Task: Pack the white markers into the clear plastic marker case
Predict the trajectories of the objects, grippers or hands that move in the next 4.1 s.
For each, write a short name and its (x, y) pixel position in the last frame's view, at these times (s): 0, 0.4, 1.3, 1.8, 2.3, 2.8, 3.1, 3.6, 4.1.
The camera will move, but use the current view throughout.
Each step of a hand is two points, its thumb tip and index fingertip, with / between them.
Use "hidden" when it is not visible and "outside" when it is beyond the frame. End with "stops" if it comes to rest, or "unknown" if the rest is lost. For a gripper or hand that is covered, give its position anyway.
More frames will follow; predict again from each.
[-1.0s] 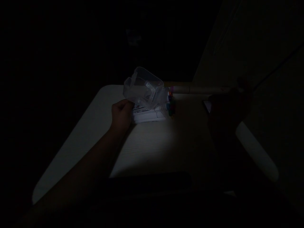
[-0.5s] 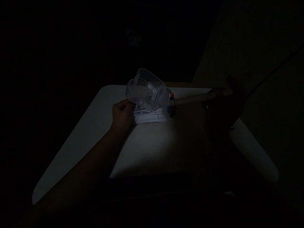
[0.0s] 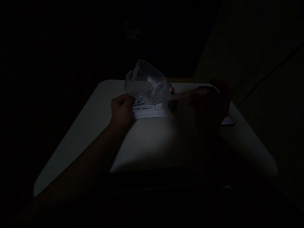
clear plastic marker case: (151, 103) (151, 103) (150, 103) (149, 101) (153, 102) (166, 94) stops
white marker with pink cap: (181, 97) (166, 100) (154, 102) hidden hidden hidden hidden hidden hidden

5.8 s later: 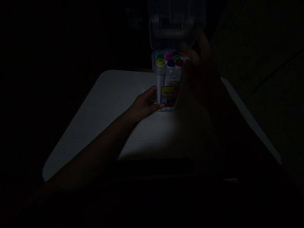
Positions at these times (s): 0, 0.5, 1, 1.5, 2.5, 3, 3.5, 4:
right hand: (181, 64)/(185, 22) (183, 74)/(190, 30) (173, 75)/(163, 44) (164, 90)/(167, 48) (178, 70)/(171, 45) (176, 69)/(168, 48) stops

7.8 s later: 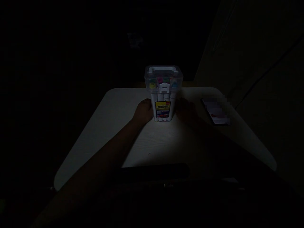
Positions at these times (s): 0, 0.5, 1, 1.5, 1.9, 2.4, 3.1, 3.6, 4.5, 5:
right hand: (177, 106)/(176, 101) (177, 106)/(175, 101) (178, 105)/(175, 102) (174, 95)/(172, 71) (171, 96)/(159, 83) (165, 92)/(158, 82) (162, 89)/(155, 82) (161, 88)/(152, 79) (161, 84)/(154, 83) (164, 91)/(159, 92)

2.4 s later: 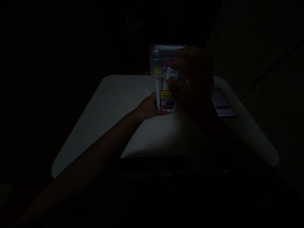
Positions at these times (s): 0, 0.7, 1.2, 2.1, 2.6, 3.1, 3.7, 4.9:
right hand: (171, 78)/(163, 65) (169, 74)/(160, 66) (167, 73)/(156, 62) (167, 68)/(158, 67) (171, 75)/(165, 77) (166, 82)/(161, 67) (171, 82)/(161, 67) (173, 75)/(162, 67)

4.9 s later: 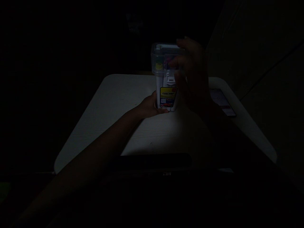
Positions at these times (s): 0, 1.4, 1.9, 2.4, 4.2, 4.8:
clear plastic marker case: (169, 80) (171, 86) (170, 88) (170, 87) (162, 93) (162, 93)
left hand: (169, 112)/(166, 98) (171, 114)/(170, 100) (170, 115)/(168, 100) (170, 114)/(167, 100) (154, 96)/(144, 84) (155, 97)/(145, 85)
right hand: (174, 73)/(162, 65) (185, 51)/(174, 53) unknown

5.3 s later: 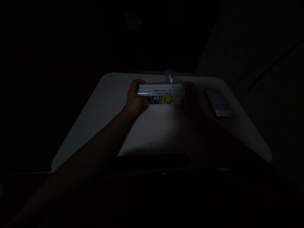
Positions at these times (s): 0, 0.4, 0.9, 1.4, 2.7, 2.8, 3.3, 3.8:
left hand: (154, 96)/(143, 84) (153, 97)/(143, 84) (149, 99)/(143, 85) (148, 100)/(143, 85) (144, 100)/(140, 84) (144, 100)/(140, 84) stops
right hand: (186, 82)/(180, 86) (186, 83)/(180, 86) (185, 84)/(180, 88) (184, 85)/(180, 88) (177, 91)/(177, 89) (178, 90)/(178, 89) (188, 84)/(182, 89) (179, 79)/(181, 91)

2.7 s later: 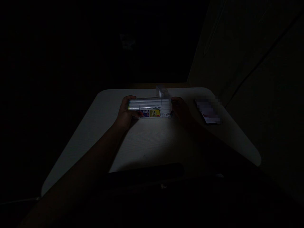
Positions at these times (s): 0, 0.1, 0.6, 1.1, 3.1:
clear plastic marker case: (151, 108) (151, 108) (150, 107) (152, 107) (144, 104)
bunch of white markers: (151, 102) (152, 102) (154, 101) (155, 102) (187, 98)
left hand: (138, 113)/(134, 99) (138, 113)/(134, 99) (139, 112)/(132, 99) (141, 113)/(134, 100) (134, 109)/(124, 98)
right hand: (169, 103)/(169, 101) (169, 102)/(170, 101) (178, 97)/(173, 100) (170, 92)/(173, 102) (204, 89)/(197, 95)

